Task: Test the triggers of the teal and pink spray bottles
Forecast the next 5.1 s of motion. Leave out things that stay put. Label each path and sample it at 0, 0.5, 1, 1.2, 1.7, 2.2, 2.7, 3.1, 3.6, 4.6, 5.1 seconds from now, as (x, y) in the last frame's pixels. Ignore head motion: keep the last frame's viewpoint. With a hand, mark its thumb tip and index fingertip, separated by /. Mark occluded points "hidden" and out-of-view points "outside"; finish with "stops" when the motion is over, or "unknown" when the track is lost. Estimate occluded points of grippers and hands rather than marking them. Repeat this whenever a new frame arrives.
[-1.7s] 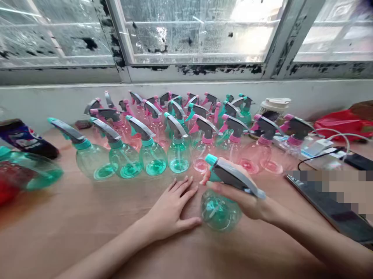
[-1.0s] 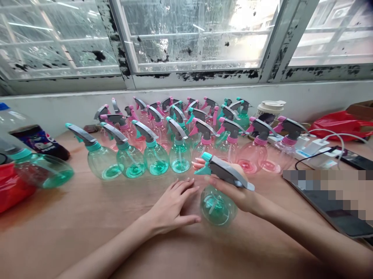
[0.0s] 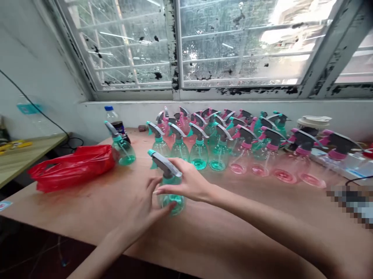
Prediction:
teal spray bottle with grey head: (170, 186) (137, 159) (140, 152) (140, 151) (140, 147) stops
teal spray bottle with grey head: (160, 146) (160, 146) (160, 150) (160, 150) (157, 154) (165, 180) (217, 187) (250, 192) (247, 183) stops
left hand: (173, 200)/(167, 182) (138, 166)/(130, 156) (140, 158)/(134, 149) (140, 157)/(134, 147) (140, 155)/(134, 147) (151, 170)/(156, 169) (223, 203)/(217, 172) (266, 216)/(256, 178) (231, 205)/(233, 179) (223, 191)/(232, 183) (223, 192)/(231, 183)
right hand: (154, 195)/(160, 166) (157, 140)/(161, 133) (149, 131)/(156, 130) (152, 135)/(158, 133) (148, 140)/(153, 143) (157, 157)/(164, 164) (228, 192)/(216, 158) (246, 172)/(241, 163) (247, 169)/(236, 156) (241, 164)/(237, 158) (242, 163)/(240, 160)

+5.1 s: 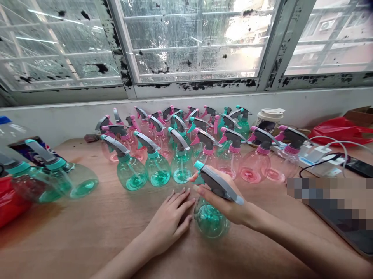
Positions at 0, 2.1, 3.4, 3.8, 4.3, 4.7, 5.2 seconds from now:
right hand: (197, 190)/(195, 185) (204, 193)/(191, 180) stops

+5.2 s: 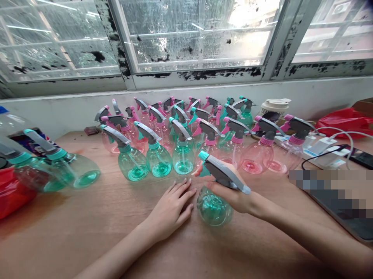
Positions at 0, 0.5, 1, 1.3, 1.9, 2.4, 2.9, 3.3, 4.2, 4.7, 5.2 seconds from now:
teal spray bottle with grey head: (216, 195) (216, 195) (216, 195) (212, 197) (127, 220) (93, 184) (100, 168) (100, 167) (103, 160) stops
teal spray bottle with grey head: (131, 157) (131, 157) (131, 157) (131, 157) (131, 157) (131, 157) (131, 157) (129, 165) (171, 219) (228, 228) (223, 192)
left hand: (190, 205)/(197, 192) (190, 205)/(197, 193) (190, 204)/(198, 195) (207, 232)/(201, 189) (137, 239)/(132, 206) (97, 197)/(86, 180) (100, 179)/(91, 165) (101, 177)/(91, 164) (165, 262)/(164, 208) (233, 277)/(222, 212) (192, 213)/(191, 188)
right hand: (208, 185)/(199, 177) (208, 183)/(195, 173) (199, 182)/(193, 167) (200, 181)/(198, 169) (94, 239)/(111, 196) (117, 186)/(127, 170) (108, 147)/(124, 135) (116, 148)/(127, 149) (172, 266)/(163, 183) (217, 219)/(203, 204) (216, 176)/(205, 167)

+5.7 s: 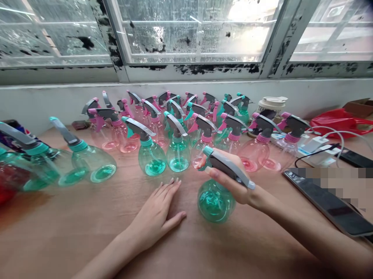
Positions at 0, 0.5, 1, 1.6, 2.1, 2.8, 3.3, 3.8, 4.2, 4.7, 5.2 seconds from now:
right hand: (206, 172)/(204, 173) (206, 177)/(209, 179) (205, 177)/(195, 167) (205, 173)/(208, 180) (205, 177)/(206, 179) (207, 180)/(196, 165) (208, 176)/(209, 185) (207, 178)/(196, 168) (207, 179)/(198, 170) (207, 176)/(214, 184) (205, 181)/(200, 174)

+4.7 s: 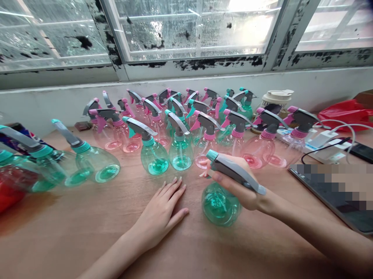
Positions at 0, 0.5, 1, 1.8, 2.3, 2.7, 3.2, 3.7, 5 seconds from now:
teal spray bottle with grey head: (222, 194) (222, 194) (223, 194) (224, 195) (224, 196) (211, 202) (138, 211) (124, 164) (125, 154)
teal spray bottle with grey head: (153, 152) (153, 152) (153, 152) (153, 152) (153, 152) (153, 152) (153, 152) (153, 152) (182, 198)
right hand: (210, 175)/(218, 183) (209, 180)/(204, 173) (209, 180)/(203, 171) (210, 179)/(211, 179) (211, 182)/(201, 170) (200, 193)/(189, 169) (117, 243)/(122, 178) (133, 137)/(150, 117) (170, 189)/(179, 175)

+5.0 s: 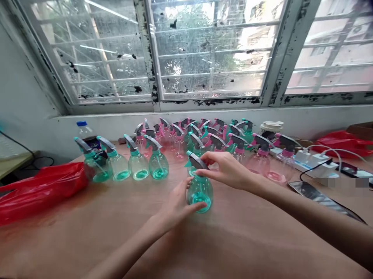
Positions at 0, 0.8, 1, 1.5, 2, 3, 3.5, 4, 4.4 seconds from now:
teal spray bottle with grey head: (199, 188) (231, 187) stops
left hand: (204, 204)/(197, 178) (221, 218)/(215, 184) (217, 215)/(212, 188) (216, 212)/(213, 188) stops
right hand: (195, 172)/(200, 167) (225, 174)/(214, 163) (226, 178)/(214, 166) (220, 175)/(218, 168) (220, 172)/(218, 171) (223, 175)/(218, 171) (220, 174)/(222, 172) (221, 174)/(214, 162) (221, 174)/(216, 164)

